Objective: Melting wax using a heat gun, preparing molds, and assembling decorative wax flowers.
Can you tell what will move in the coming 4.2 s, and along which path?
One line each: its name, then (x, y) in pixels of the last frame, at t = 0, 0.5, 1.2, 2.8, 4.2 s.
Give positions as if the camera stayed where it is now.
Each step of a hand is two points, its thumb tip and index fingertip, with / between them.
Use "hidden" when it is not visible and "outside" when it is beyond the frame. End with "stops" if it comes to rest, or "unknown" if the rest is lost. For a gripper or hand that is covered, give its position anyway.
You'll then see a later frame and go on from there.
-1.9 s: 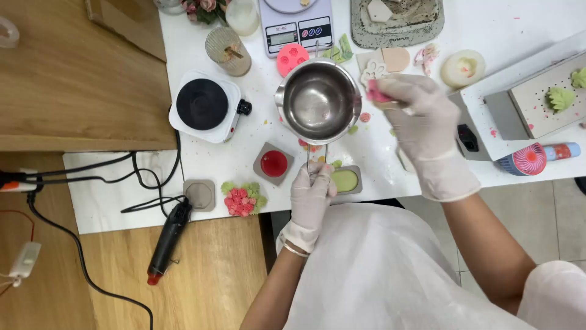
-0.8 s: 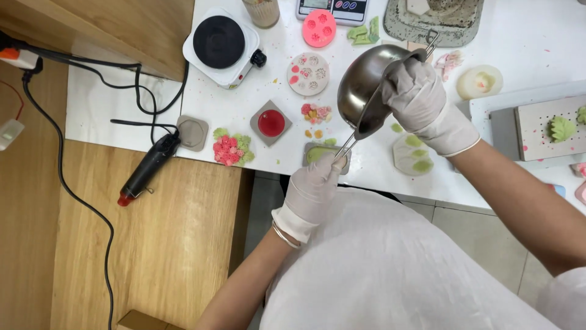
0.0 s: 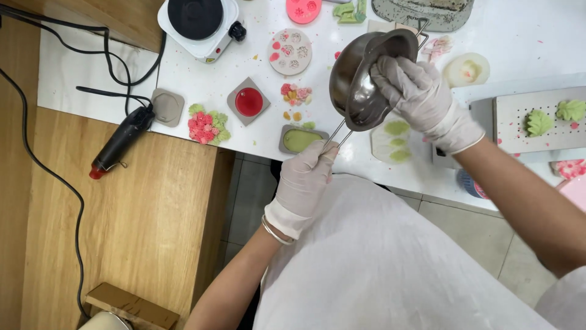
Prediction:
steel melting pot with wire handle: (369, 80) (274, 40) (319, 24) outside hidden
crumpled pink-stained tissue: hidden (358, 108) hidden (438, 31) hidden
left hand: (335, 156)/(338, 150) (284, 126)/(289, 121) (292, 124)/(297, 129) outside outside
right hand: (394, 92)/(372, 71) (347, 113)/(359, 98) (464, 114)/(459, 100) outside outside

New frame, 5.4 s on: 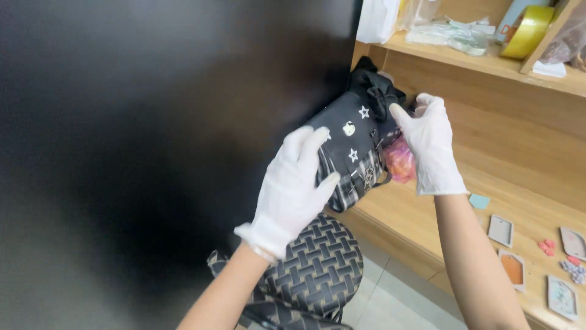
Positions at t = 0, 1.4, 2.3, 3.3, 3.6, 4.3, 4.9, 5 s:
white paper tissue: hidden (437, 90) outside outside outside outside outside outside
black backpack with stars and plaid trim: (355, 142) (346, 179) hidden hidden hidden hidden hidden hidden
left hand: (335, 178)/(323, 132) (372, 76)/(365, 70) outside outside outside outside outside outside
right hand: (392, 109)/(424, 100) (454, 84)/(450, 92) outside outside outside outside outside outside

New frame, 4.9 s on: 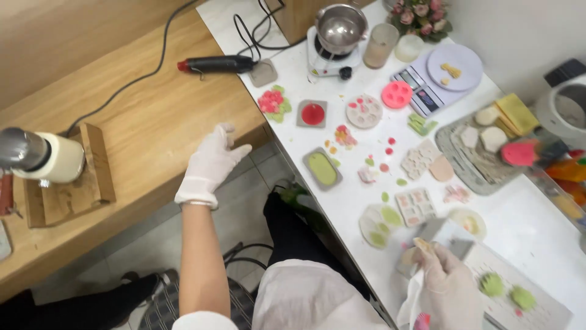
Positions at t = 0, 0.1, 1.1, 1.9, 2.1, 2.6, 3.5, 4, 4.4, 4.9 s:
steel melting pot with wire handle: (340, 27) (340, 27) (340, 27) outside outside outside outside outside outside outside
black heat gun with red nozzle: (218, 64) (218, 64) (234, 32) (366, 1) (368, 2) outside outside outside outside outside
white paper tissue: (412, 298) (407, 280) (350, 136) (329, 121) (330, 112) (330, 108) (329, 110) (330, 106) (329, 109) (327, 116)
left hand: (249, 150)/(231, 130) (241, 125)/(224, 105) (258, 8)/outside outside outside outside outside outside outside outside
right hand: (421, 254)/(414, 262) (417, 234)/(410, 239) (363, 95)/(358, 114) (332, 104)/(325, 97) (329, 98)/(324, 88) (333, 75)/(325, 94) (334, 78)/(321, 96) (335, 71)/(324, 92) (335, 73)/(324, 95) (332, 82)/(328, 99)

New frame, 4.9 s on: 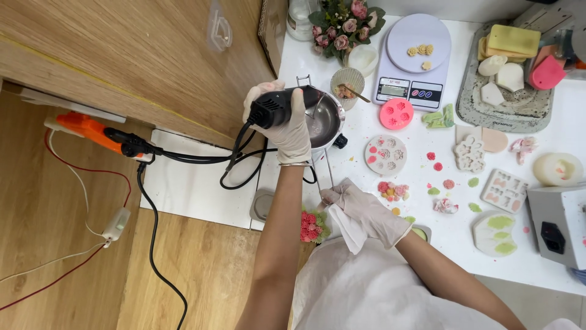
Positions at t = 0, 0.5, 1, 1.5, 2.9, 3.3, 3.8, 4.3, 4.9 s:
black heat gun with red nozzle: (282, 106) (294, 113) (296, 104) (280, 114) (272, 113) (289, 108) (296, 104) (279, 112) (272, 111)
white paper tissue: (348, 229) (347, 228) (346, 226) (363, 118) (389, 114) (404, 139) (382, 152) (350, 123) (340, 136)
left hand: (299, 91)/(258, 91) (318, 100)/(282, 97) (318, 91)/(278, 86) (299, 102)/(253, 96) (294, 99)/(248, 95) (312, 97)/(276, 91) (317, 95)/(278, 79) (297, 98)/(251, 88) (286, 95)/(241, 89)
right hand: (323, 194)/(330, 204) (323, 191)/(328, 206) (322, 192)/(326, 207) (358, 118)/(367, 113) (396, 108)/(403, 89) (410, 133)/(419, 117) (393, 147)/(406, 132) (340, 133)/(353, 119) (345, 122)/(350, 132)

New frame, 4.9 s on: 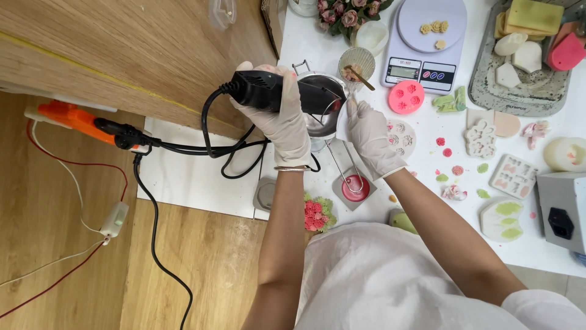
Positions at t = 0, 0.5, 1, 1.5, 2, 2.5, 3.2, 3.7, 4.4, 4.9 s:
black heat gun with red nozzle: (279, 93) (279, 89) (277, 97) (276, 99) (286, 84) (273, 82) (273, 84) (262, 90) (247, 136) (212, 231)
white paper tissue: (346, 119) (389, 124) (344, 107) (345, 108) (372, 125) (377, 130) (357, 85) (373, 92) (397, 104) (380, 129)
left hand: (295, 75)/(244, 67) (298, 71)/(244, 61) (293, 78)/(244, 74) (296, 81)/(244, 75) (308, 69)/(257, 57) (291, 61)/(237, 56) (291, 64)/(241, 60) (284, 71)/(243, 70) (266, 116)/(187, 105) (241, 218)/(225, 204)
right hand: (353, 104)/(357, 115) (397, 107)/(388, 122) (346, 96)/(351, 99) (349, 94)/(348, 88) (380, 113)/(383, 115) (383, 120)/(388, 127) (362, 93)/(357, 75) (323, 80)/(323, 74) (400, 87)/(396, 86) (374, 115)/(387, 111)

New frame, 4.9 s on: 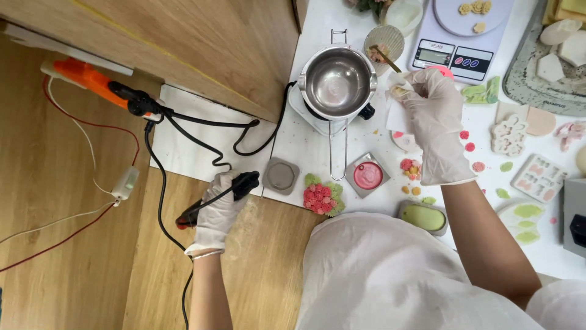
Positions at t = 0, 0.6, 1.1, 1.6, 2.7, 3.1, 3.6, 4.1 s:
steel melting pot with wire handle: (338, 82) (338, 82) (337, 84) (336, 79) (358, 112) (359, 124) (363, 95) (368, 87)
black heat gun with red nozzle: (220, 198) (232, 184) stops
white paper tissue: (399, 105) (392, 101) (359, 83) (323, 103) (367, 80) (368, 89) (361, 130) (419, 92)
left hand: (249, 189)/(234, 174) (256, 187)/(253, 164) (361, 128)/(362, 127) (356, 142)/(358, 151) (375, 169)/(368, 190) (363, 176)/(357, 196) (352, 168)/(359, 157) (375, 152)/(376, 158)
right hand: (395, 91)/(408, 87) (390, 84)/(387, 82) (362, 59)/(368, 50) (325, 100)/(327, 95) (411, 58)/(379, 54) (400, 95)/(385, 79) (362, 158)/(347, 132) (421, 97)/(415, 82)

